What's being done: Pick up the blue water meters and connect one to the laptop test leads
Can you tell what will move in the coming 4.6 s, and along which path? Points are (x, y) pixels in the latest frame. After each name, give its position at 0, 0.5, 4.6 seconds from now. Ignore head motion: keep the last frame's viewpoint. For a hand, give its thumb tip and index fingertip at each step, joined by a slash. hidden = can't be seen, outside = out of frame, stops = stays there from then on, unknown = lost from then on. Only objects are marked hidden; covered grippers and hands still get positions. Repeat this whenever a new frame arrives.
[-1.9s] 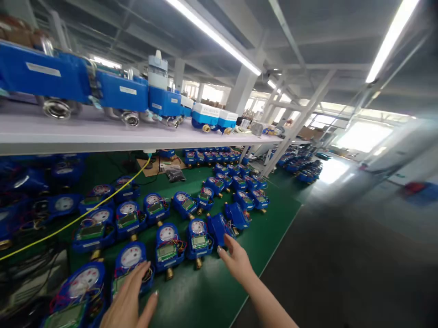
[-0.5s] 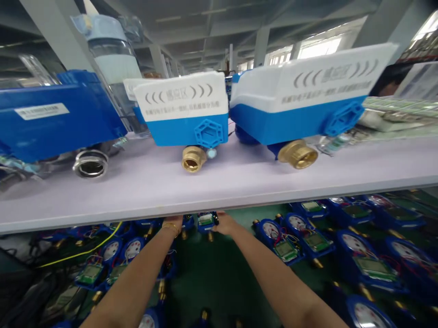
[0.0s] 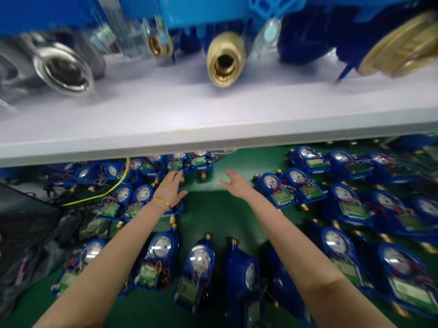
blue water meter: (195, 275) (201, 275) (195, 198)
blue water meter: (242, 282) (243, 290) (203, 286)
blue water meter: (286, 282) (286, 282) (261, 211)
left hand: (184, 193)/(182, 174) (180, 318)/(206, 280) (201, 303)/(187, 276)
right hand: (223, 190)/(226, 179) outside/(246, 285) (266, 234)/(258, 202)

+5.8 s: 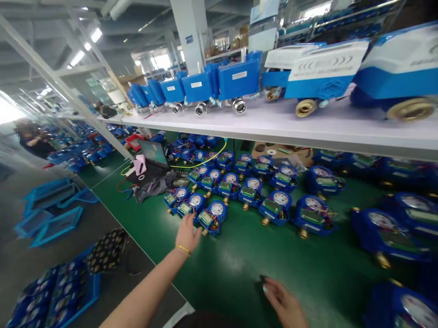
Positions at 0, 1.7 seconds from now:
blue water meter: (212, 216) (342, 259)
blue water meter: (192, 205) (221, 239)
left hand: (200, 228)/(197, 216) (205, 240)/(208, 240)
right hand: (265, 290)/(264, 284) (365, 293)/(345, 283)

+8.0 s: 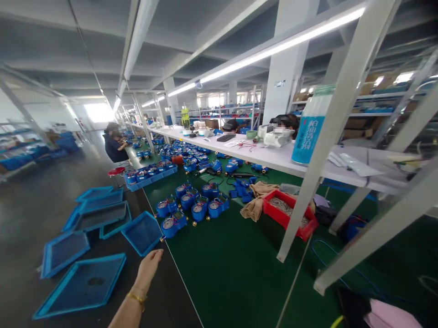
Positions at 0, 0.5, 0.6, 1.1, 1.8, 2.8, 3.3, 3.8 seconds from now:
blue water meter: (174, 224) (175, 222) (174, 222) (196, 239) outside (340, 326) (330, 312) (330, 312)
blue water meter: (218, 207) (218, 207) (218, 207) (218, 207) (221, 201) (295, 268) (287, 265) (287, 265)
blue water meter: (199, 210) (199, 210) (199, 210) (199, 210) (199, 210) (199, 210) (201, 203) (225, 267)
left hand: (161, 251)/(163, 251) (171, 217)/(169, 220) (171, 216)/(171, 221) (189, 239)/(188, 246) (225, 204)/(217, 196) (302, 291)/(278, 254) (208, 205)/(196, 199) (221, 275)/(221, 255)

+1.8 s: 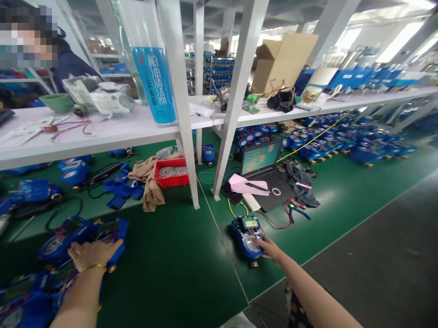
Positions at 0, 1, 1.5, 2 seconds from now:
blue water meter: (248, 237) (239, 213) (234, 213) (234, 213)
blue water meter: (109, 241) (211, 212) (209, 216) (209, 216)
blue water meter: (67, 284) (67, 284) (71, 292) (181, 287)
left hand: (120, 238)/(95, 246) (223, 219)/(199, 217) (90, 282)/(42, 314) (189, 306)/(171, 292)
right hand: (252, 234)/(252, 236) (238, 212)/(241, 213) (247, 277)/(247, 277) (205, 310)/(206, 293)

